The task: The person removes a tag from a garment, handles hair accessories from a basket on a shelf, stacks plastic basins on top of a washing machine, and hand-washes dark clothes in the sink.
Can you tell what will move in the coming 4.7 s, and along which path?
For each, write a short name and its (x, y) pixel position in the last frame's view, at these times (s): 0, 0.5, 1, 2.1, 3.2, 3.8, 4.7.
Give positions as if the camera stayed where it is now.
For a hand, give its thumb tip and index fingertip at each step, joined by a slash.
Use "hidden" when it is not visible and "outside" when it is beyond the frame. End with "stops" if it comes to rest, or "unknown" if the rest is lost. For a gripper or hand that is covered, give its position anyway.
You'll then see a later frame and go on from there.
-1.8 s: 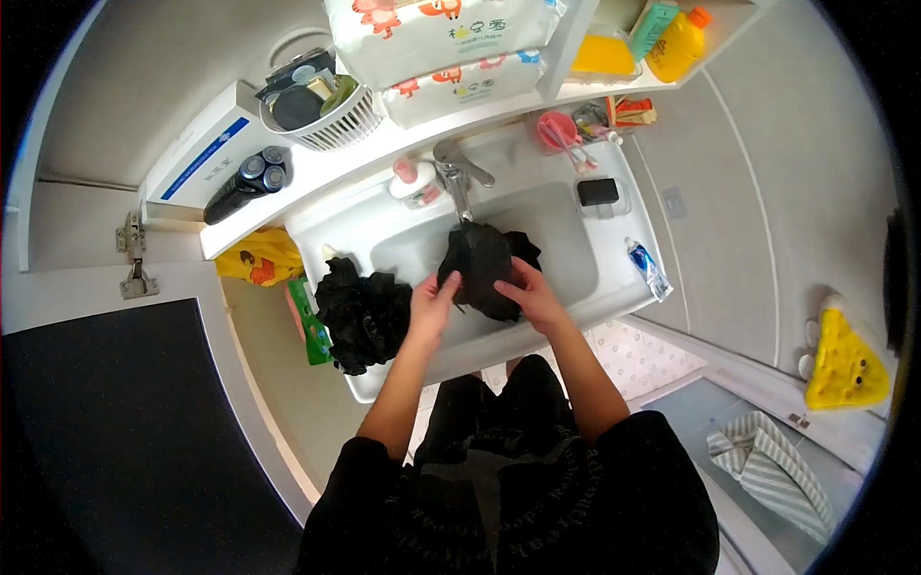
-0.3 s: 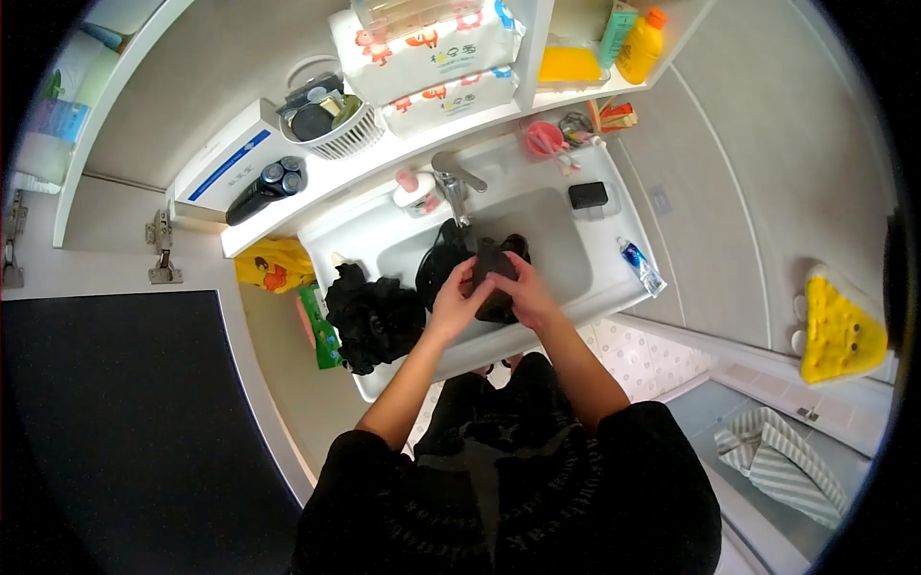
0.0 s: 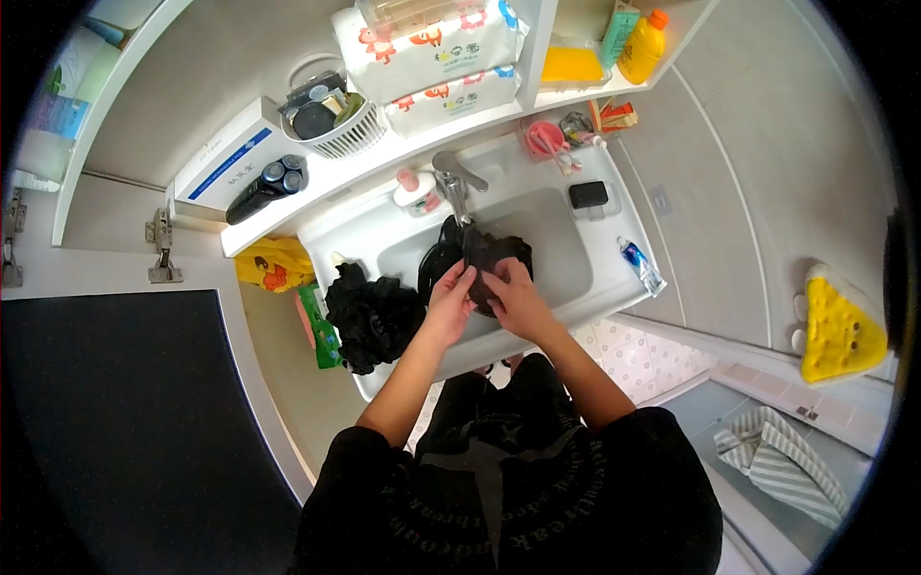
black shorts: (475, 264) (476, 267) (474, 267) (460, 274) (449, 277) (437, 268) (444, 275)
left hand: (469, 272)/(473, 259) (454, 272)/(453, 260) (461, 277)/(457, 261) (408, 278)/(402, 254) (373, 250)/(387, 248) (358, 267)/(365, 243) (336, 276)/(367, 250)
right hand: (493, 304)/(484, 270) (508, 289)/(512, 272) (488, 288)/(491, 261) (487, 276)/(478, 259) (517, 295)/(499, 262) (534, 264)/(527, 250) (542, 240)/(531, 223)

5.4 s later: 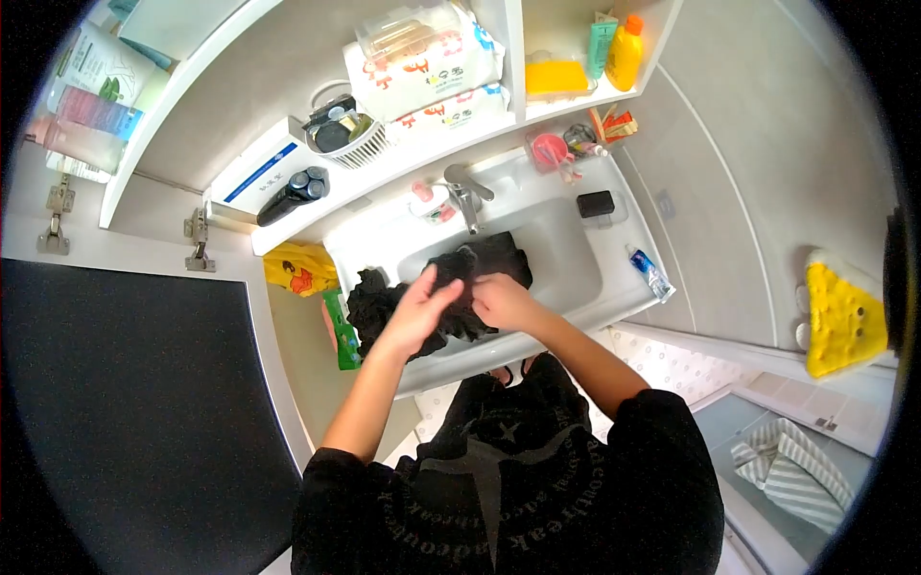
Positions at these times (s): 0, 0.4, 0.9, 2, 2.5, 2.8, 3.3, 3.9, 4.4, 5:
black shorts: (475, 279) (475, 276) (482, 280) (485, 279) (487, 279) (492, 280) (475, 268) (481, 271) (504, 271) (502, 264)
small red and white packet: hidden hidden hidden hidden hidden hidden (478, 290) (359, 265) stops
left hand: (453, 282)/(454, 267) (510, 311)/(498, 307) (447, 288)/(444, 279) (484, 299)/(485, 276) (479, 312)/(480, 306) (462, 294)/(464, 284) (468, 296)/(468, 288) (351, 274)/(344, 266) (490, 321)/(488, 294) (489, 301)/(491, 277)
right hand: (478, 304)/(474, 303) (477, 325)/(470, 319) (478, 294)/(471, 302) (501, 297)/(491, 302) (511, 308)/(515, 308) (532, 304)/(528, 298) (486, 290)/(484, 278) (485, 318)/(477, 296) (538, 301)/(535, 281) (509, 287)/(508, 265)

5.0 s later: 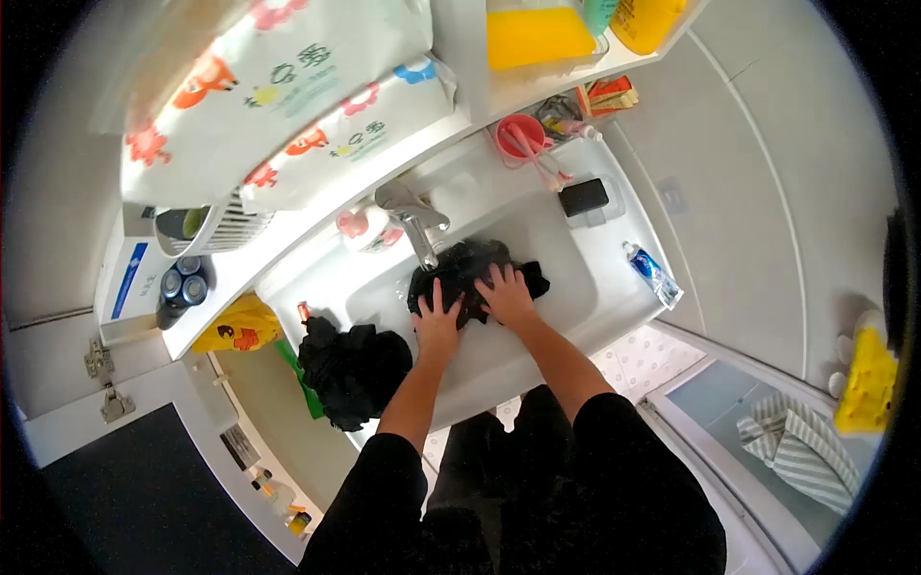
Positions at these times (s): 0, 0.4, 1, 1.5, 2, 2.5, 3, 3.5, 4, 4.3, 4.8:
black shorts: (472, 280) (466, 289) (470, 285) (459, 286) (463, 277) (463, 288) (468, 289) (463, 281) (434, 326) (420, 349) (420, 365)
left hand: (463, 327)/(460, 298) (446, 285)/(438, 268) (470, 314)/(455, 286) (445, 268)/(438, 271) (470, 312)/(452, 290) (443, 275)/(442, 278) (482, 329)/(451, 288) (458, 295)/(442, 272) (442, 336)/(423, 319) (413, 355)/(391, 340) (410, 374)/(390, 358)
right hand: (483, 307)/(479, 280) (478, 277)/(483, 270) (479, 322)/(466, 291) (471, 263)/(471, 249) (481, 303)/(474, 273) (473, 274)/(478, 249) (490, 323)/(475, 276) (474, 291)/(481, 262) (450, 339)/(448, 314) (478, 310)/(477, 293) (466, 284)/(463, 274)

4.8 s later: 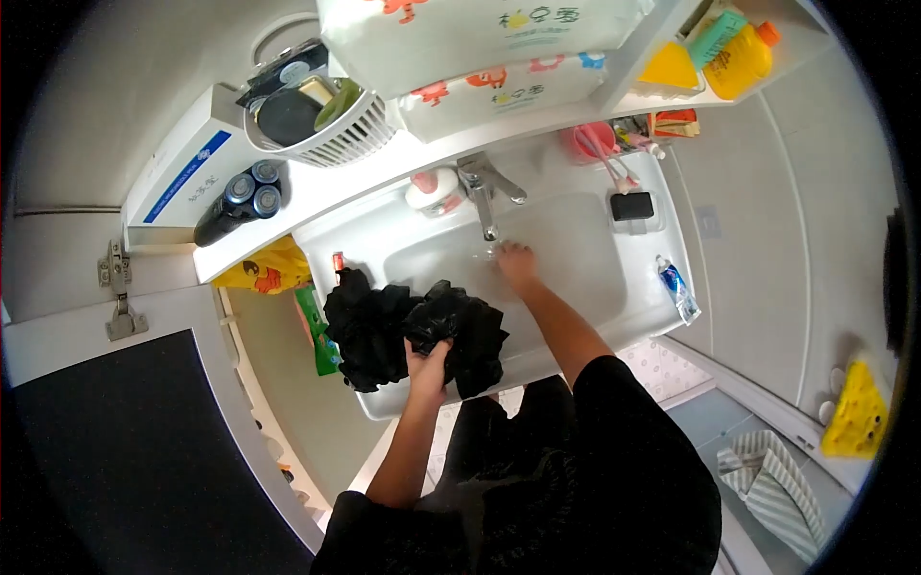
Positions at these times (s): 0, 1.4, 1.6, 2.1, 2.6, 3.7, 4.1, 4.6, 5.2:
black shorts: (456, 333) (505, 290) (508, 290) (508, 290) (508, 290) (508, 290) (508, 290) (508, 288) (496, 302)
chrome faucet lever: (501, 181) (474, 165) (474, 166) (471, 164) (472, 165) (471, 167) (473, 167) (496, 176) (496, 176)
left hand: (446, 340)/(426, 322) (512, 354)/(510, 314) stops
right hand: (503, 266)/(502, 256) (479, 185)/(474, 154) (479, 181)/(474, 153) (477, 177)/(471, 154) (475, 177)/(470, 153) (475, 175)/(469, 154) (474, 174)/(469, 154) (539, 208)/(552, 180) (488, 290)/(507, 265)

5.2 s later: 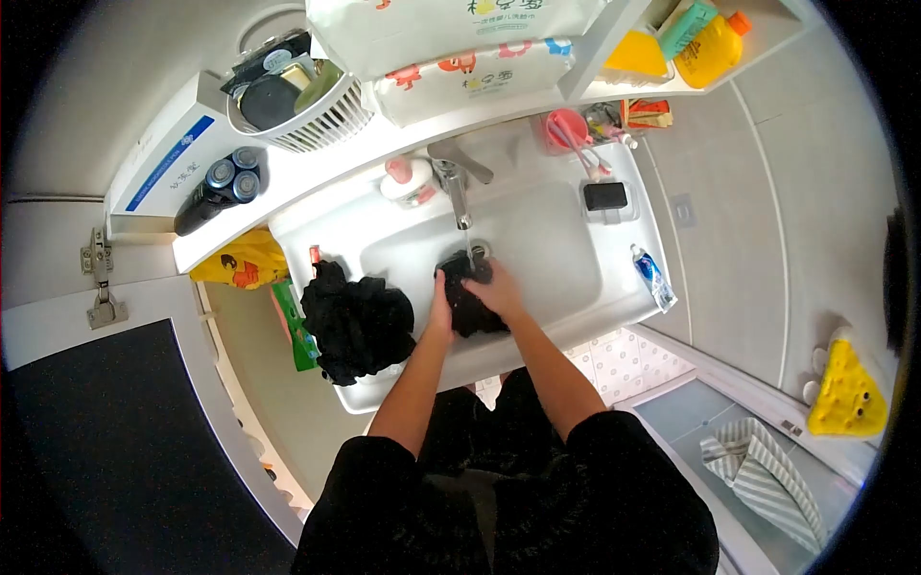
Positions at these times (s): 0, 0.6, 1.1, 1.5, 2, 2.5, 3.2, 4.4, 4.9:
black shorts: (472, 293) (451, 326) (435, 339) (435, 339) (437, 335) (451, 322) (487, 302) (488, 280) (489, 278)
left hand: (441, 272)/(460, 277) (420, 312)/(426, 305) (398, 334)/(418, 322) (400, 334)/(423, 321) (399, 327)/(424, 315) (423, 314)/(424, 301) (469, 273)/(463, 287) (459, 280)/(472, 282) (453, 271)/(479, 281)
right hand: (463, 280)/(481, 255) (487, 256)/(459, 265) (442, 244)/(462, 228) (450, 308)/(443, 275) (482, 245)/(505, 217) (456, 270)/(460, 264) (477, 280)/(488, 276) (497, 292)/(518, 265) (515, 299)/(537, 270)

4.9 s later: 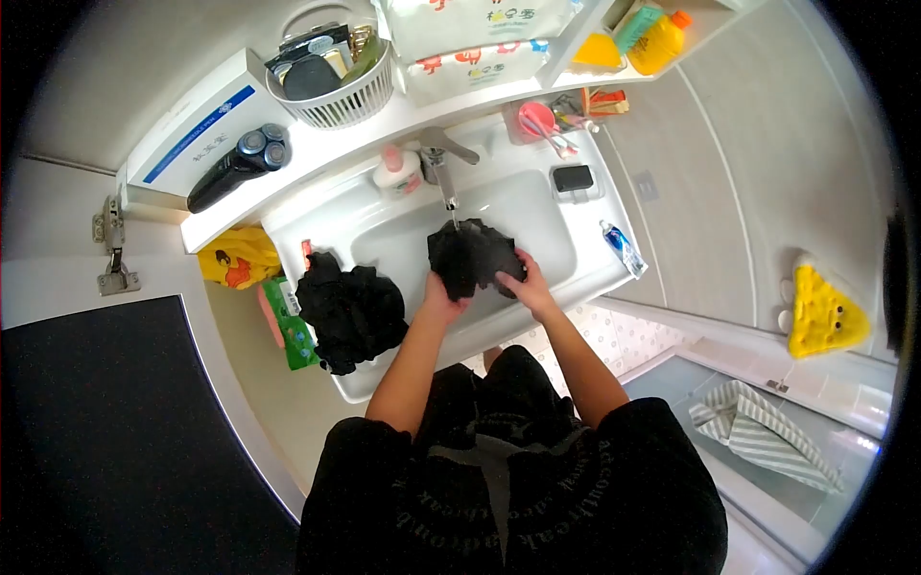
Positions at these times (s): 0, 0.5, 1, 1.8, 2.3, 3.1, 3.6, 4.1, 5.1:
black shorts: (473, 259) (472, 251) (468, 264) (474, 251) (473, 255) (463, 259) (445, 269) (442, 267) (437, 279)
left hand: (442, 252)/(466, 259) (448, 247)/(448, 255) (490, 277)/(470, 255) (449, 263)/(457, 252) (453, 278)/(437, 260) (426, 284)/(445, 239) (395, 293)/(404, 221) (385, 298)/(392, 223) (377, 313)/(390, 242)
right hand: (499, 275)/(516, 248) (505, 279)/(508, 270) (530, 242)/(521, 258) (488, 281)/(500, 259) (460, 320)/(439, 292) (470, 292)/(465, 264) (459, 256)/(457, 244) (468, 254)/(492, 231) (453, 264)/(454, 249)

